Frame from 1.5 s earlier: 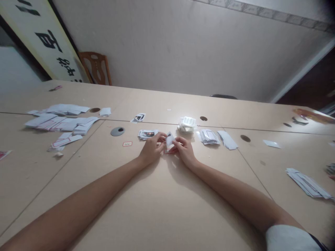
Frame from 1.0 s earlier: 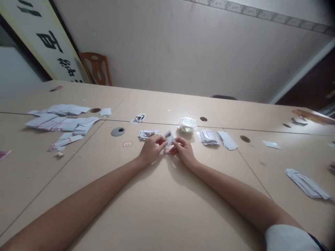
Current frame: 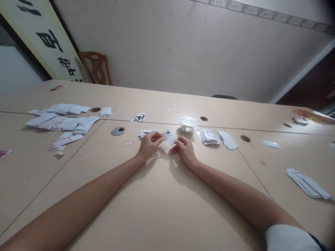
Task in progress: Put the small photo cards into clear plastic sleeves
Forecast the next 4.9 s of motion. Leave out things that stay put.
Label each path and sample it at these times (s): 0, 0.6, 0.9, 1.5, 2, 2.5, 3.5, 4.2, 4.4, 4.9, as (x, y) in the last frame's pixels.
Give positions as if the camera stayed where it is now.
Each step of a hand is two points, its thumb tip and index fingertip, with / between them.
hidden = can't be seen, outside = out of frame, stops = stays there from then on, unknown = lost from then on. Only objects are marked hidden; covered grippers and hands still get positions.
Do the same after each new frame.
small dark photo sticker: (167, 133) (167, 139) (166, 140) (168, 140) (169, 140) (168, 139) (163, 135) stops
left hand: (164, 138)/(162, 139) (164, 138)/(163, 137) (164, 137)/(165, 140) (167, 140)/(165, 143) (168, 140)/(166, 145) (166, 139)/(165, 142) (159, 132)/(157, 135) stops
right hand: (174, 140)/(175, 143) (175, 141)/(176, 144) (175, 141)/(176, 145) (172, 141)/(173, 142) (168, 145)/(168, 147) (169, 145)/(168, 146) (170, 143)/(169, 144) (179, 135)/(177, 140) stops

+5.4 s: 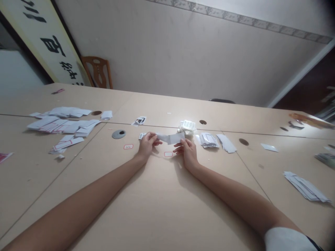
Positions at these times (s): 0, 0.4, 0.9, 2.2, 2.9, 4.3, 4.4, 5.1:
small dark photo sticker: (163, 138) (160, 134) (165, 137) (195, 116) (187, 118) (188, 131) (188, 130) (183, 132)
white backing paper: (177, 137) (185, 133) (210, 138) hidden hidden hidden hidden hidden
clear plastic sleeve with small gold pieces: hidden hidden hidden (185, 125) (184, 126) (172, 145) stops
left hand: (158, 135)/(156, 136) (159, 135)/(158, 135) (164, 137)/(165, 136) (169, 146)/(169, 138) (166, 146)/(169, 142) (163, 144)/(168, 144) (167, 145)/(169, 145) (170, 152)/(171, 149)
right hand: (181, 138)/(180, 143) (188, 136)/(188, 138) (214, 137)/(222, 140) (190, 128)/(196, 116) (190, 128)/(188, 117) (179, 144)/(190, 132) (178, 145)/(189, 132) (175, 147)/(185, 133)

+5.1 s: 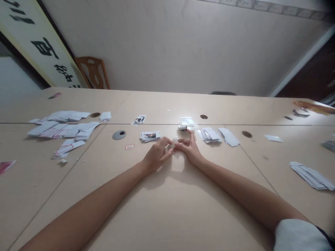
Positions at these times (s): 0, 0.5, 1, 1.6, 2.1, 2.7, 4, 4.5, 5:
left hand: (172, 149)/(172, 147) (169, 149)/(175, 142) (169, 148)/(174, 144) (171, 148)/(173, 145) (171, 145)/(174, 138) (160, 136)/(161, 139) (173, 147)/(167, 148) stops
right hand: (176, 144)/(185, 129) (176, 143)/(186, 130) (176, 144)/(186, 129) (176, 145)/(186, 130) (178, 142)/(188, 127) (183, 136)/(189, 126) (181, 140)/(186, 129) stops

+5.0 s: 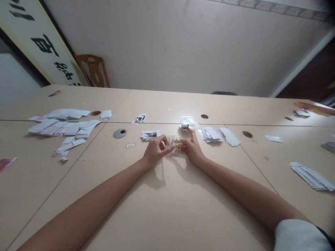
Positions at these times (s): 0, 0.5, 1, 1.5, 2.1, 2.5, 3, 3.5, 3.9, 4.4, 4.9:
small dark photo sticker: (185, 126) (183, 127) (184, 126) (186, 126) (180, 142) (177, 144) (176, 142) (179, 143) (177, 144) stops
clear plastic sleeve with small gold pieces: (175, 144) (173, 145) (175, 147) (175, 147) (179, 153) stops
left hand: (175, 147)/(167, 147) (177, 150)/(165, 146) (172, 144)/(168, 150) (172, 144)/(170, 140) (176, 152)/(175, 146) (178, 152)/(174, 138) (173, 145)/(171, 145) (171, 142)/(172, 138) (178, 147)/(173, 147) stops
right hand: (181, 140)/(187, 128) (177, 145)/(185, 128) (179, 143)/(185, 127) (180, 141)/(188, 126) (182, 140)/(181, 141) (180, 144)/(178, 145) (176, 145)/(180, 147) (178, 144)/(182, 145) (175, 146)/(182, 148) (180, 140)/(185, 143) (178, 141)/(179, 142)

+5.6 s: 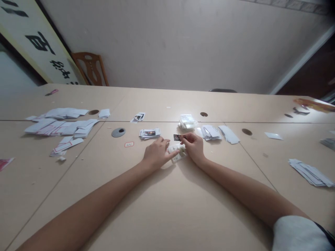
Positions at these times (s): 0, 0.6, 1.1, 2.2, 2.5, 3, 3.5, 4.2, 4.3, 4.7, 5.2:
small dark photo sticker: (178, 137) (174, 141) stops
left hand: (177, 151)/(171, 143) (176, 148)/(169, 141) (176, 146)/(171, 140) (174, 142)/(171, 140) (174, 142)/(171, 140) (175, 143)/(171, 141) (175, 143)/(172, 141) (175, 143)/(171, 142) (175, 143)/(171, 142) (174, 142)/(170, 142) (176, 146)/(171, 142)
right hand: (181, 136)/(182, 140) (178, 140)/(179, 143) stops

